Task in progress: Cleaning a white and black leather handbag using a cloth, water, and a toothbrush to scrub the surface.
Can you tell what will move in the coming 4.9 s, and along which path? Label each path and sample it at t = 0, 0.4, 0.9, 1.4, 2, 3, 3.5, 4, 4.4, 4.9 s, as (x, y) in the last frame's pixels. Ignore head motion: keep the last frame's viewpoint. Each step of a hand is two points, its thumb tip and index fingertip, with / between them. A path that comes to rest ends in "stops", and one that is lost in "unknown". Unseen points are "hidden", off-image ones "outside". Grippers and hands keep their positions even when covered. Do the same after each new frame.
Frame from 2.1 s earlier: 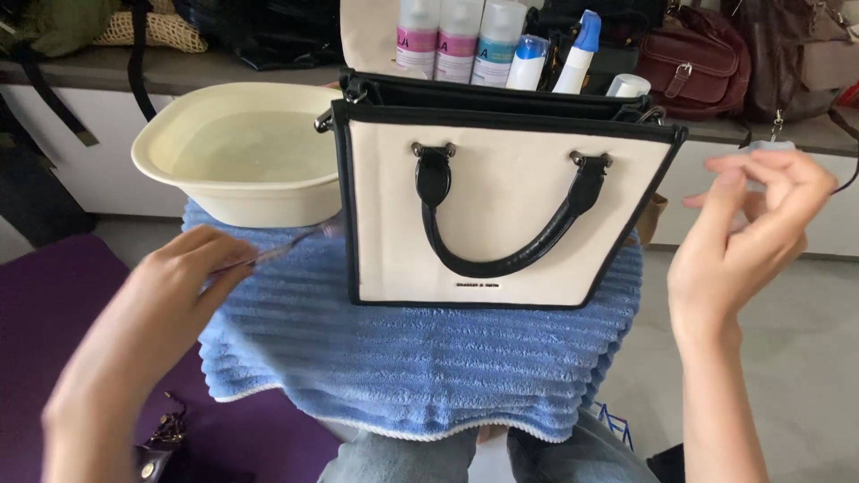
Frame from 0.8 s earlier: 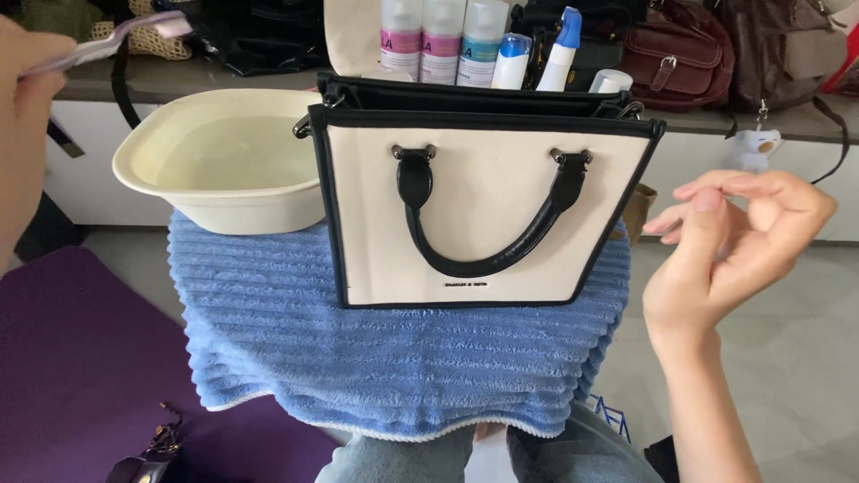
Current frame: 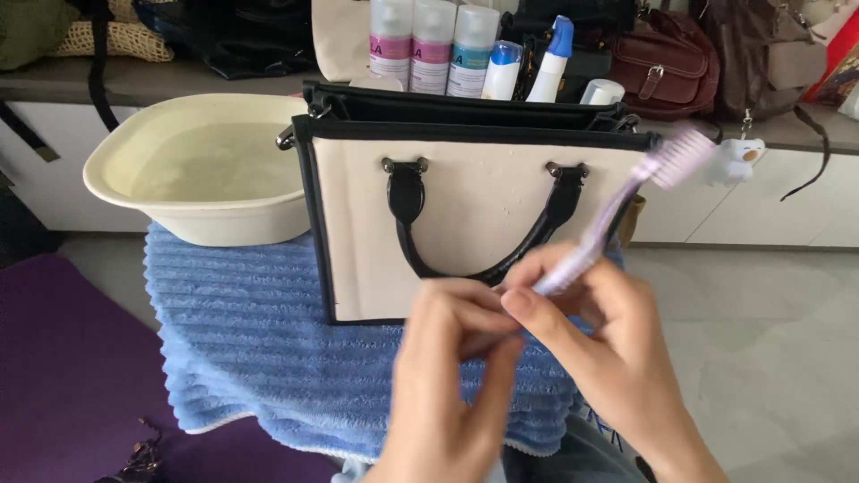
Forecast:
purple and white toothbrush: (591, 244) (606, 243) (502, 244) (500, 234) (516, 244) (494, 226) (507, 219) (504, 227) (500, 230) (558, 219)
left hand: (513, 337)/(512, 329) (427, 292)/(381, 232) (426, 274)/(441, 238) (430, 276)/(445, 261) (427, 280)/(441, 252) stops
right hand: (514, 293)/(514, 295) (606, 264)/(619, 226) (532, 271)/(501, 238) (530, 250)/(503, 234) (537, 253)/(514, 247) (515, 243)/(499, 222) (532, 234)/(512, 215) (527, 238)/(507, 228) (522, 238)/(503, 229) (569, 216)/(573, 223)

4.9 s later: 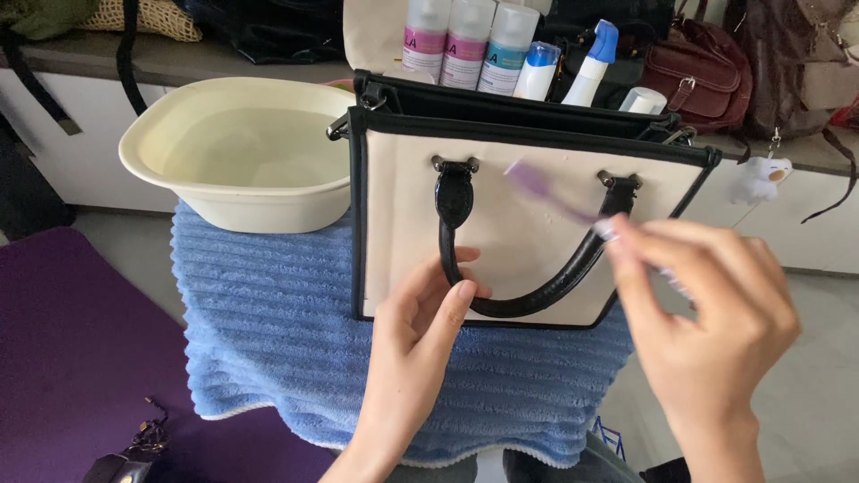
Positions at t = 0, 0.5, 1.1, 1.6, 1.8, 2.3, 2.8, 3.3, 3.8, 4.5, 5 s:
purple and white toothbrush: (604, 228) (624, 226) (532, 254) (536, 257) (538, 254) (542, 250) (538, 269) (536, 249) (535, 293) (540, 292) (535, 281)
left hand: (467, 283)/(478, 256) (467, 285)/(478, 257) (468, 287)/(479, 255) (469, 288)/(480, 258) (468, 287)/(480, 259) (467, 288)/(479, 258) (470, 286)/(487, 271) (477, 291)/(486, 277) (477, 294)/(486, 283) stops
right hand: (617, 226)/(621, 234) (642, 225)/(644, 232) (544, 265)/(541, 251) (544, 264)/(548, 260) (550, 264)/(553, 265) (554, 260)/(554, 254) (554, 265)/(551, 267) (561, 231)/(555, 246) (562, 284)/(551, 288) (564, 278)/(559, 295) (554, 270)/(548, 283)

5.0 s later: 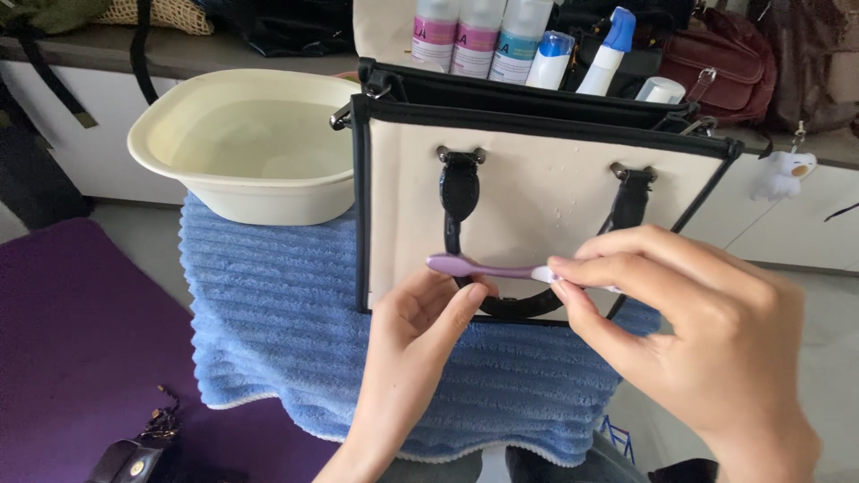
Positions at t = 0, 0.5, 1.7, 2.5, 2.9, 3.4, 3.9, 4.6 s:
purple and white toothbrush: (542, 274) (553, 224) (503, 252) (486, 248) (470, 221) (457, 217) (456, 216) (475, 208)
left hand: (481, 286)/(493, 277) (482, 288)/(491, 277) (464, 108)/(495, 85) (499, 99)/(424, 105) (504, 60)/(455, 108) (500, 58)/(464, 111) (500, 52)/(452, 113) (500, 54)/(427, 108)
right hand: (562, 263)/(556, 276) (567, 226)/(569, 226) (517, 259)/(513, 248) (507, 253)/(497, 253) (503, 244)/(487, 223) (495, 240)/(473, 220) (490, 240)/(470, 221) (501, 235)/(491, 214)

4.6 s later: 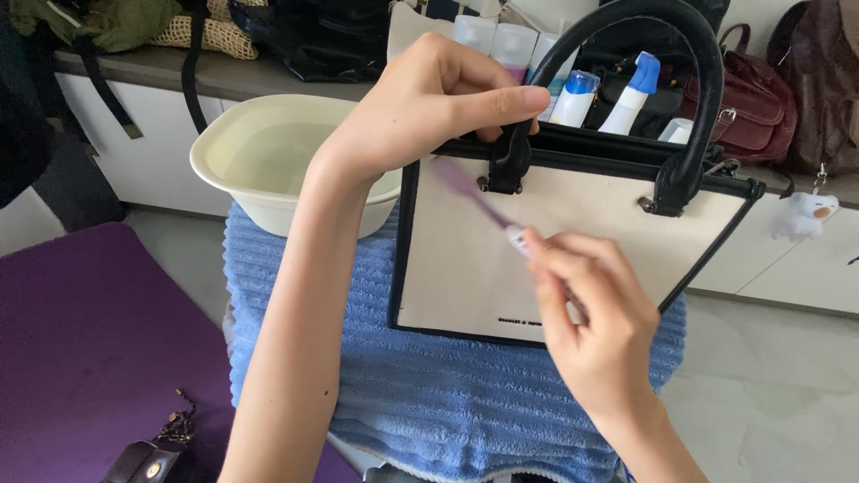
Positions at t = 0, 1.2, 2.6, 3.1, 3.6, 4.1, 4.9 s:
purple and white toothbrush: (514, 235) (529, 236) (512, 235) (507, 236) (498, 247) stops
left hand: (552, 96)/(479, 141) (552, 93)/(460, 130) (547, 93)/(470, 137) (550, 92)/(457, 128) (550, 91)/(455, 123) stops
right hand: (538, 262)/(530, 242) (553, 259)/(546, 244) (536, 265)/(528, 242) (531, 265)/(523, 242) (522, 273)/(514, 252) (519, 278)/(508, 257) (521, 279)/(506, 256)

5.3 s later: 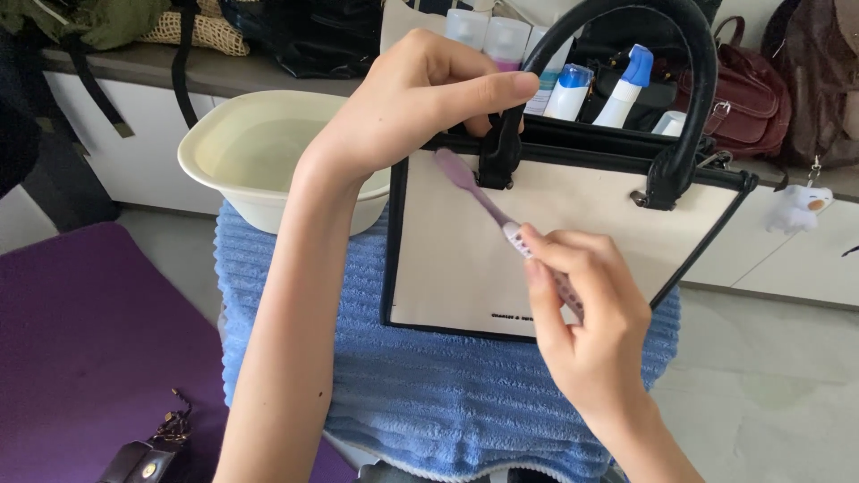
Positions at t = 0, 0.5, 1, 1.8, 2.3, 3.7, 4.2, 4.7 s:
purple and white toothbrush: (514, 233) (500, 241) (488, 245) (485, 249) (503, 242) (520, 234) (506, 238) (486, 238)
left hand: (538, 83)/(454, 126) (537, 84)/(443, 122) (535, 82)/(450, 122) (537, 85)/(444, 121) (534, 85)/(441, 116) (533, 84)/(436, 116) (535, 83)/(435, 109) (536, 84)/(439, 118)
right hand: (537, 261)/(527, 241) (522, 266)/(516, 249) (513, 272)/(504, 251) (513, 277)/(498, 255) (526, 269)/(517, 251) (548, 259)/(534, 239) (530, 261)/(518, 245) (514, 260)/(498, 243)

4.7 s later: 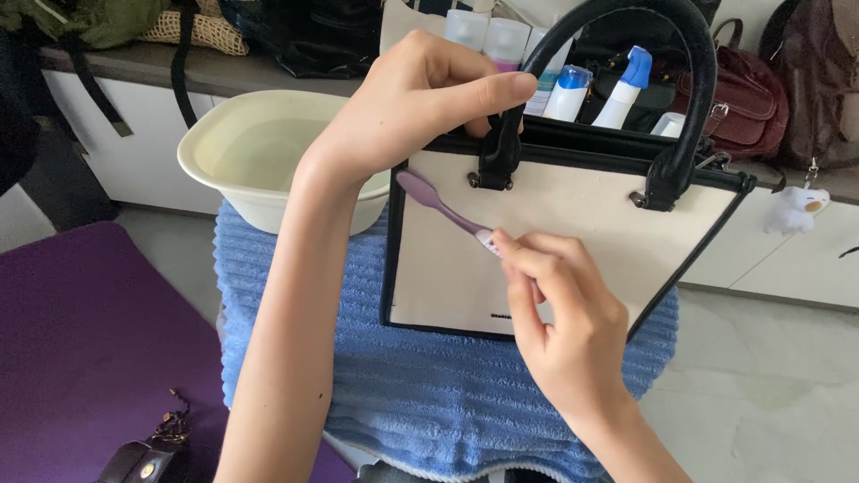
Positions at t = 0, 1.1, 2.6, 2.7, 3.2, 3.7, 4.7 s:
purple and white toothbrush: (486, 237) (484, 234) (484, 245) (494, 240) (492, 242) (508, 240) (511, 243)
right hand: (514, 260)/(498, 243) (510, 261)/(498, 241) (505, 273)/(496, 252) (518, 267)/(508, 247) (516, 268)/(507, 249) (530, 263)/(523, 246) (531, 266)/(527, 250)

